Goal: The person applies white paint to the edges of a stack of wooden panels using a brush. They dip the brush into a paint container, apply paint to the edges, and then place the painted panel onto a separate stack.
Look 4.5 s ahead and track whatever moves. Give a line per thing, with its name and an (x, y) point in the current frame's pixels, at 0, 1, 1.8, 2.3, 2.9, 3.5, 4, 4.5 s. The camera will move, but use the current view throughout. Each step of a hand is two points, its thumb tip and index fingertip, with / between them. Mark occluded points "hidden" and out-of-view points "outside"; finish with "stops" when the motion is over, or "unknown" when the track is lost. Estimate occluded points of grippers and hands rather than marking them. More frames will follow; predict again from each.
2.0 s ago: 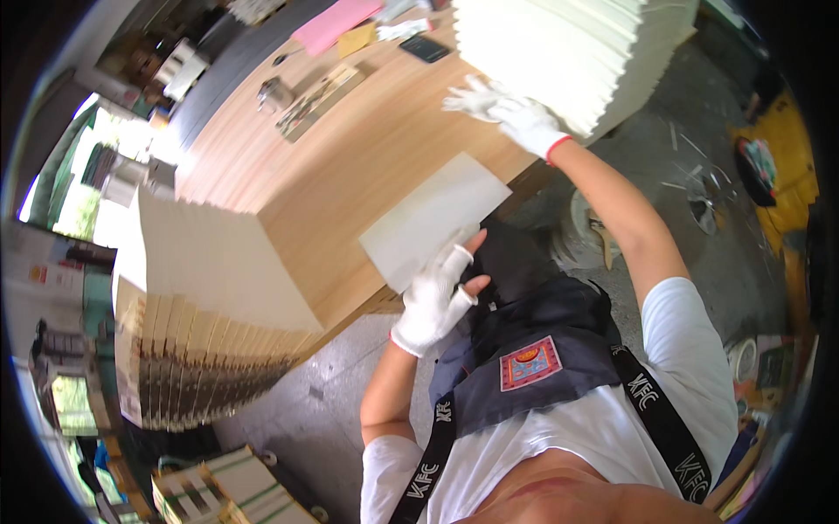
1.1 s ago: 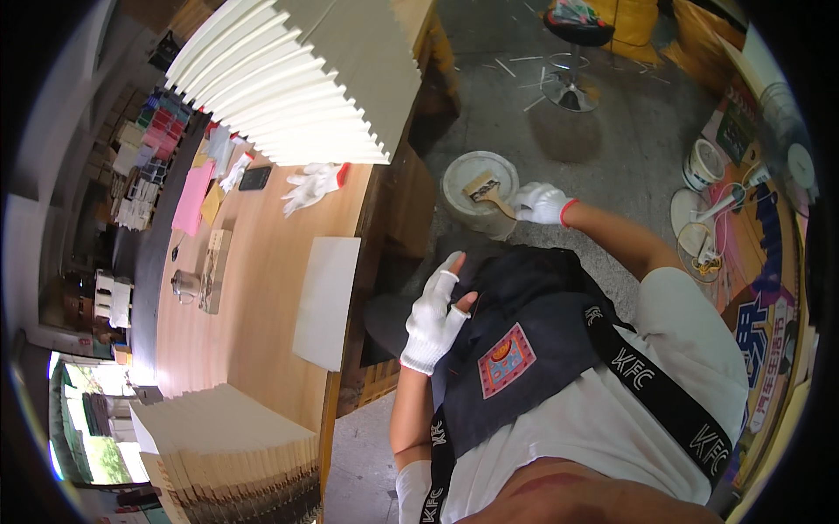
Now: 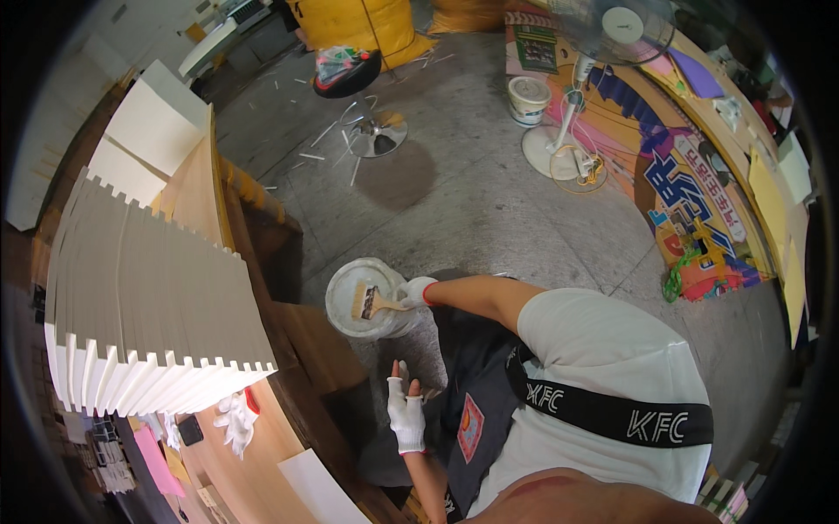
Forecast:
wide wooden-handled paintbrush: (371, 303) (360, 263) (369, 300) (381, 309) (353, 281) (343, 282) (326, 286) (323, 248)
round white bucket lid: (363, 297) (371, 302) (388, 363) (391, 365) (383, 371) (383, 369) (384, 354) (369, 303)
left hand: (415, 383)/(394, 361) (388, 342)/(386, 355) (417, 393)/(414, 401) (422, 395)/(418, 400) (416, 393)/(414, 399) (415, 393)/(413, 397) (410, 382)/(409, 387) (380, 335)/(376, 345)
right hand: (400, 308)/(398, 293) (392, 268)/(390, 283) (385, 300)/(381, 298) (398, 306)/(396, 303) (381, 269)/(378, 273) (382, 273)/(370, 290) (362, 282)/(355, 281) (366, 246)/(354, 246)

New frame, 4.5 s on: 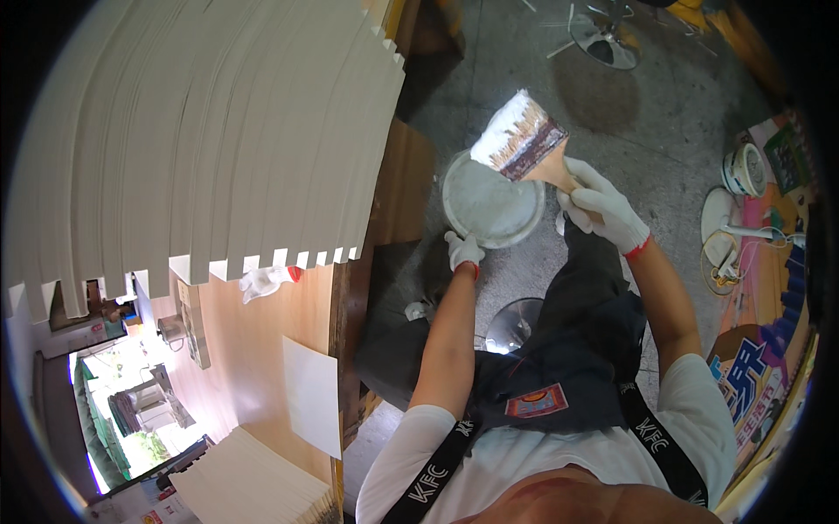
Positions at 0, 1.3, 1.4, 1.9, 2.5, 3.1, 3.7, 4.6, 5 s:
wide wooden-handled paintbrush: (531, 147) (166, 18) (122, 98) outside hidden hidden (46, 238) (109, 234) (167, 212)
round white bucket lid: (493, 198) (618, 357) stops
right hand: (576, 190)/(553, 163) outside outside/(163, 3) outside unknown

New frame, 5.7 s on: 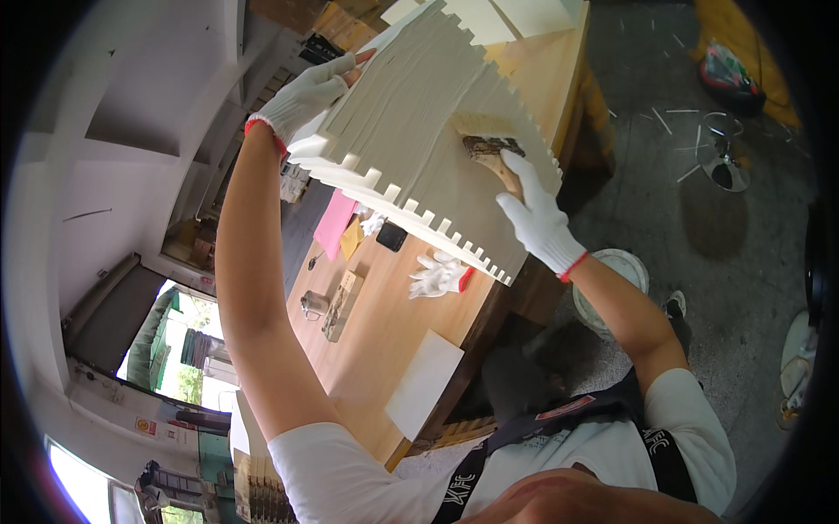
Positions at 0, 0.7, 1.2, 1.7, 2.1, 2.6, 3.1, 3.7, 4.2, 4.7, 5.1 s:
wide wooden-handled paintbrush: (492, 145) (394, 224) (389, 185) outside (442, 61) (487, 164) (420, 159) (527, 154) (501, 164) (513, 79) (460, 182)
left hand: (355, 78)/(370, 80) (356, 92)/(364, 75) (350, 97)/(362, 68) (351, 92)/(359, 70) (347, 100)/(356, 77) (350, 90)/(361, 68) (356, 86)/(365, 63) (354, 84)/(367, 62) (345, 95)/(356, 75) stops
right hand: (504, 206)/(507, 169) (444, 251)/(423, 202) (461, 191)/(414, 185) (546, 21)/(522, 5) (498, 64)/(460, 53) (519, 201)/(503, 172) (473, 197)/(447, 165) (559, 182)/(542, 151) (541, 198)/(520, 162) (559, 78)/(527, 73) (527, 160)/(488, 175)

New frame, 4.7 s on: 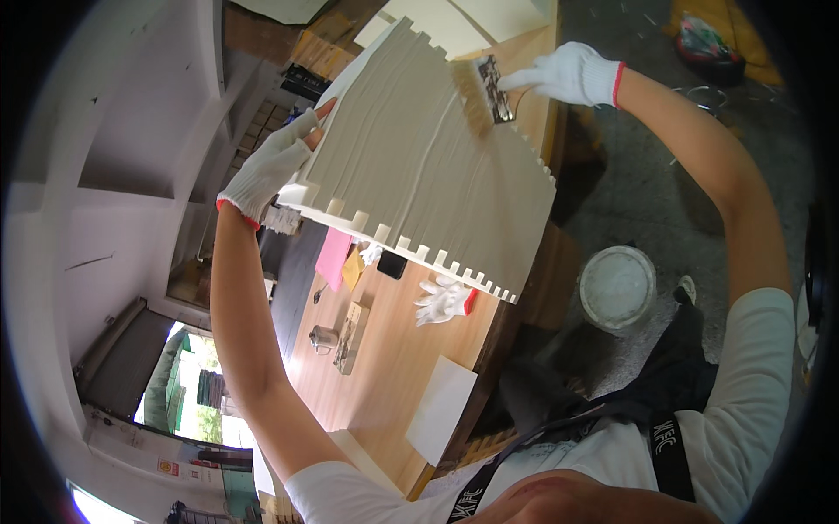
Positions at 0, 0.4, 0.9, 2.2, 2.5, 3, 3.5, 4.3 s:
wide wooden-handled paintbrush: (493, 90) (451, 208) (444, 164) (417, 226) (423, 55) (419, 174) (434, 250) (457, 155)
right hand: (540, 82)/(506, 81) (518, 176)/(480, 197) (502, 177)/(471, 156) (465, 250)/(430, 219) (448, 104)/(441, 61) (449, 240)/(432, 184) (482, 282)/(456, 235) (496, 212)/(470, 165)

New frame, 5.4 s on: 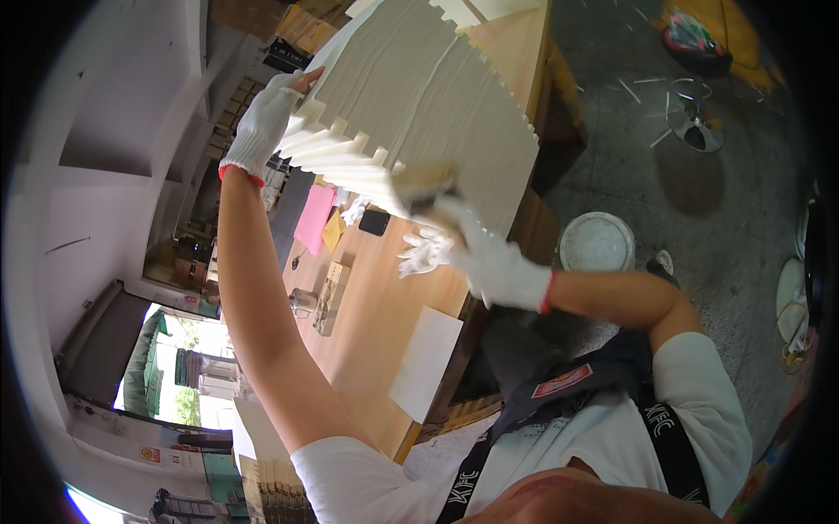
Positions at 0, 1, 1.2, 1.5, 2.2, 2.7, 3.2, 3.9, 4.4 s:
wide wooden-handled paintbrush: (431, 199) (540, 12) (467, 90) (508, 164) (457, 62) (482, 107) (426, 136) outside (545, 228)
right hand: (453, 246)/(444, 197) (577, 32)/(553, 14) (512, 129)/(490, 102) (535, 195)/(520, 161) (483, 106)/(474, 67) (503, 147)/(497, 111) (468, 176)/(444, 141) (474, 15)/outside (563, 256)/(556, 229)

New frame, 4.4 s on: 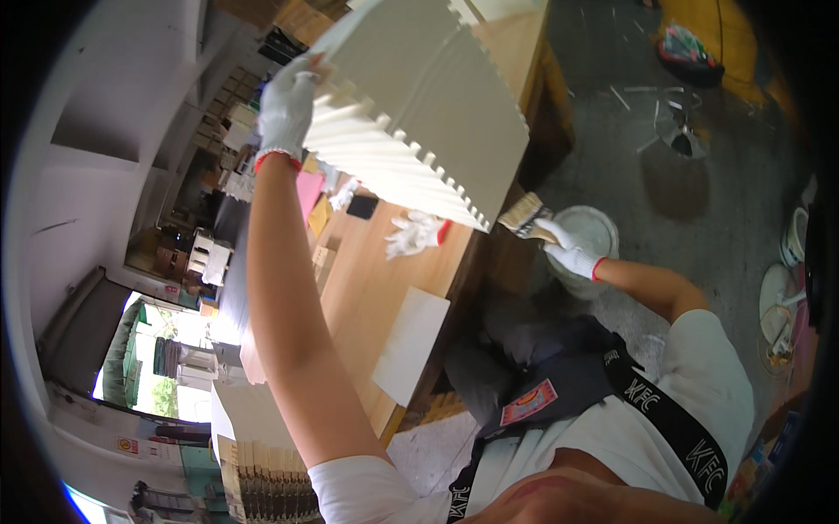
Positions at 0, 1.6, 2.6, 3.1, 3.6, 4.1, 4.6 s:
wide wooden-handled paintbrush: (530, 220) (571, 248) (541, 264) stops
cream rectangular panel: (338, 31) (342, 37) (364, 327) (376, 328) (379, 329) (375, 334) (374, 334)
left hand: (308, 67)/(315, 56) (283, 64)/(289, 73) (335, 374)/(322, 365) (370, 375)/(347, 372) (386, 393)/(365, 394) (412, 400)/(387, 395) (408, 401)/(385, 395)
right hand: (547, 247)/(540, 221) (592, 292)/(592, 283) (373, 277)/(379, 263) (394, 284)/(409, 280) (412, 291)/(412, 269) (439, 316)/(421, 278) (438, 319)/(423, 278)

